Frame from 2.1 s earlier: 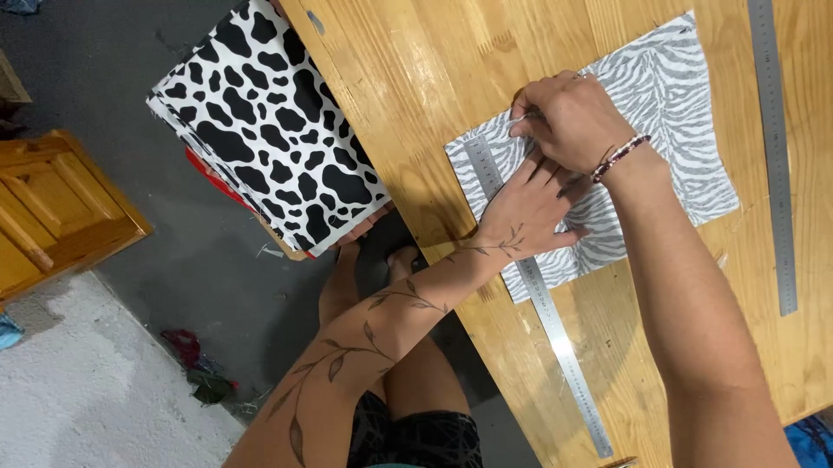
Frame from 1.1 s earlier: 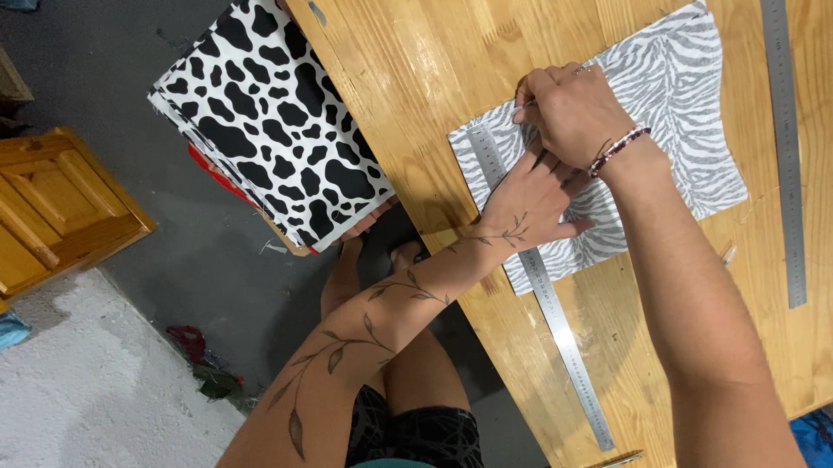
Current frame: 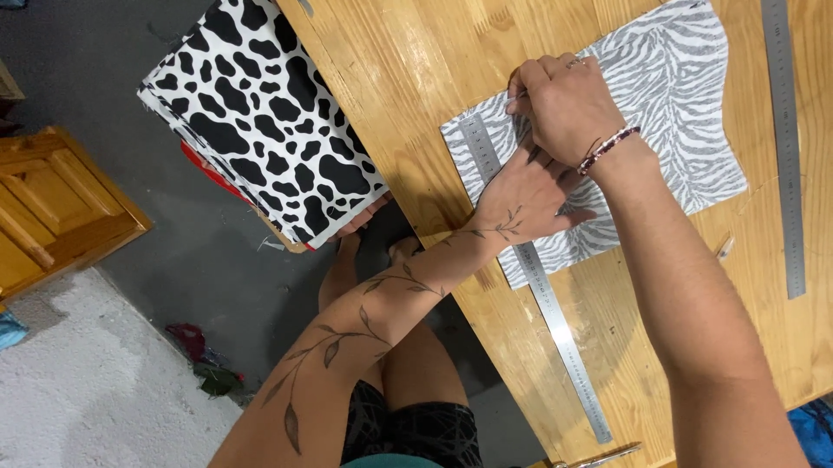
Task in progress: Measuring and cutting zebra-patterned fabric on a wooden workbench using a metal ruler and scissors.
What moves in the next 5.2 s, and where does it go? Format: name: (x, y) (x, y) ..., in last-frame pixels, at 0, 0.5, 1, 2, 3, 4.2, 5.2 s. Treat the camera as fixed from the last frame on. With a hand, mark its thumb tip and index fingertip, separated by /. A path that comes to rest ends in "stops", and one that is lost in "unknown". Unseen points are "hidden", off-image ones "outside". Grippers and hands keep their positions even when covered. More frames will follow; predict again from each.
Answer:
left hand: (601, 211)/(590, 150) (593, 200)/(597, 136) (606, 214)/(624, 148) (608, 223)/(624, 160) (597, 210)/(614, 159) (595, 206)/(605, 160) (599, 202)/(619, 145)
right hand: (525, 94)/(518, 95) (486, 127)/(501, 129) (554, 261)/(573, 250) (557, 268)/(610, 236) (540, 305)/(550, 298) (551, 312)/(545, 299) (516, 283)/(534, 266)

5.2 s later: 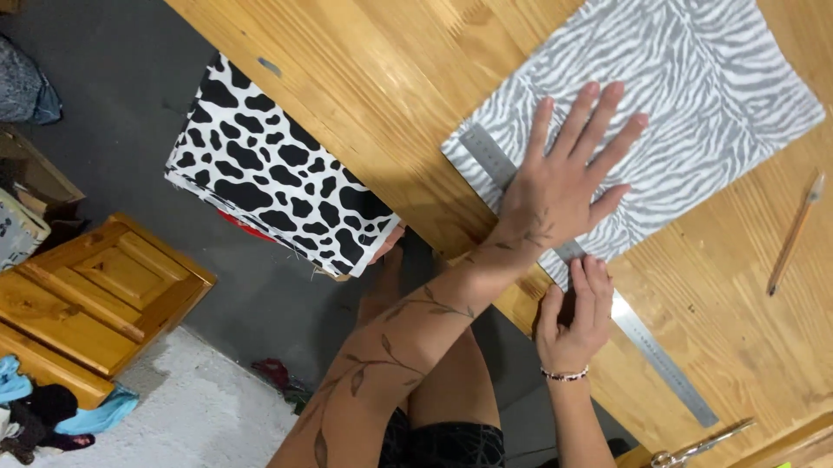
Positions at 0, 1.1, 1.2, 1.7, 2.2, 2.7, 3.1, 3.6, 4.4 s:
left hand: (636, 182)/(645, 113) (649, 185)/(657, 115) (652, 189)/(656, 115) (652, 199)/(654, 117) (640, 234)/(661, 133) (667, 247)/(694, 177) (664, 244)/(695, 181) (655, 245)/(685, 178) (665, 243)/(675, 166)
right hand: (561, 285)/(577, 265) (656, 285)/(648, 281) (642, 298)/(638, 292) (673, 328)/(671, 322) outside outside outside outside outside

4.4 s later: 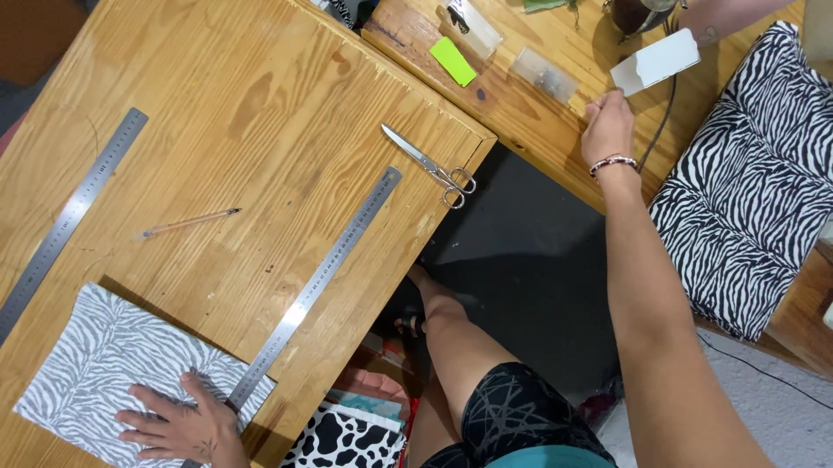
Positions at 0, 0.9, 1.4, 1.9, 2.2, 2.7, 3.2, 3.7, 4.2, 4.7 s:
left hand: (181, 375)/(130, 390) (175, 372)/(114, 393) (167, 384)/(106, 403) (152, 398)/(106, 418) (138, 436)/(112, 445) (184, 429)/outside (178, 452)/outside outside outside outside
right hand: (598, 103)/(596, 109) (314, 182)/(324, 177) (140, 351)/(133, 358) (74, 450)/(76, 453) (58, 446)/(63, 441) (59, 444)/(69, 438) (63, 444)/(70, 435) (59, 447)/(65, 440) outside outside

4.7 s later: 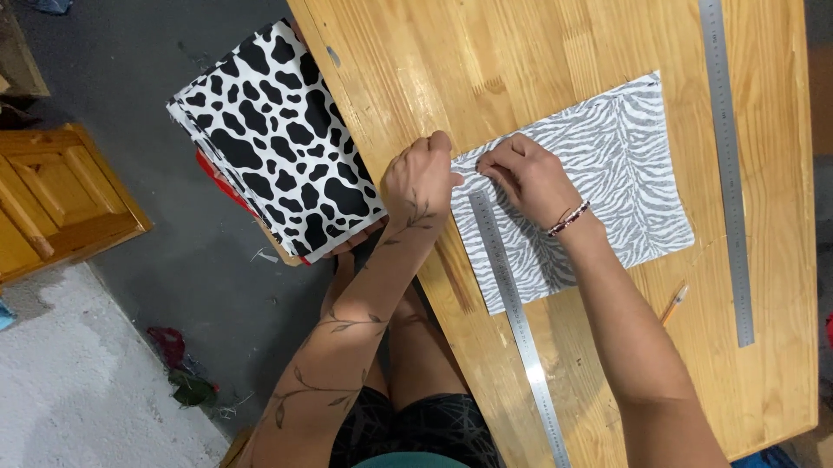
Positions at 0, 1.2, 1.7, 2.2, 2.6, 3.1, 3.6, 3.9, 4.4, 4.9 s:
left hand: (460, 182)/(442, 159) (463, 182)/(468, 163) (447, 183)/(442, 170) (542, 198)/(545, 177) (561, 233)/(570, 175) (612, 212)/(604, 166) (619, 203)/(654, 148) (603, 210)/(653, 155) (631, 216)/(663, 154) (611, 205)/(646, 138)
right hand: (482, 168)/(481, 164) (477, 178)/(487, 170) (479, 182)/(499, 170) (557, 140)/(544, 131) (584, 167)/(623, 124) (572, 172)/(620, 118) (605, 202)/(628, 178) (593, 323)/(609, 314) (604, 411)/(604, 416) (689, 187)/(689, 184)

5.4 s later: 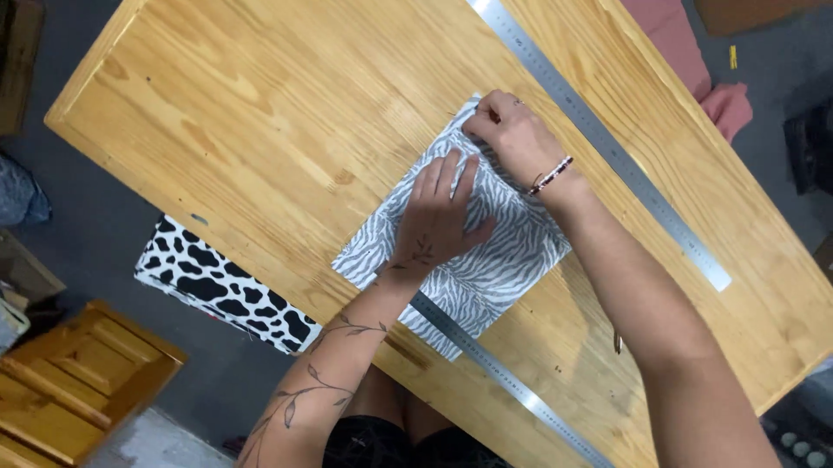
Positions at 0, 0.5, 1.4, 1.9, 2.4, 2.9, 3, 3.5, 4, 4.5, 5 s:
shorter metal ruler: (489, 365) (489, 365) (489, 365) (489, 365) (489, 365) (515, 365) (534, 363) (582, 269) (590, 263) (585, 260) (591, 259)
orange pen: (617, 338) (617, 338) (617, 338) (617, 338) (617, 338) (617, 338) (617, 338) (617, 338) (617, 338) (617, 338) (672, 319)
left hand: (492, 216)/(474, 155) (487, 216)/(476, 158) (491, 212)/(479, 156) (488, 211)/(478, 159) (493, 218)/(482, 157) (500, 225)/(488, 160) (504, 218)/(489, 155) (491, 226)/(497, 187) (511, 220)/(501, 170) stops
right hand: (476, 133)/(473, 132) (476, 123)/(478, 132) (470, 134)/(465, 139) (478, 147)/(467, 138) (511, 264)/(519, 250) (498, 364)/(504, 347) (513, 355)/(516, 331) (563, 261)/(565, 240) (571, 254)/(573, 233) (571, 254)/(580, 236) (647, 285)/(661, 278)

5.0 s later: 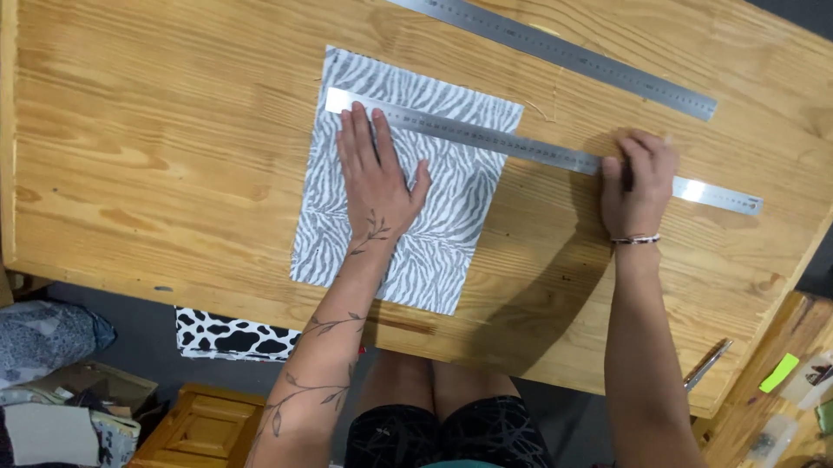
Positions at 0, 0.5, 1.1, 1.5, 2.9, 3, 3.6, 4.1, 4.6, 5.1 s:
shorter metal ruler: (543, 153) (549, 154) (543, 148) (534, 146) (503, 153) (506, 153) (516, 149) (524, 148) (525, 151) (515, 153)
orange pen: (657, 175) (683, 214) stops
right hand: (606, 153)/(618, 138) (630, 167)/(620, 160) (516, 172)/(518, 155) (516, 173)/(517, 158) (524, 171)/(515, 153) (527, 170)/(515, 154) (530, 167)/(513, 152) (531, 169)/(513, 153) stops

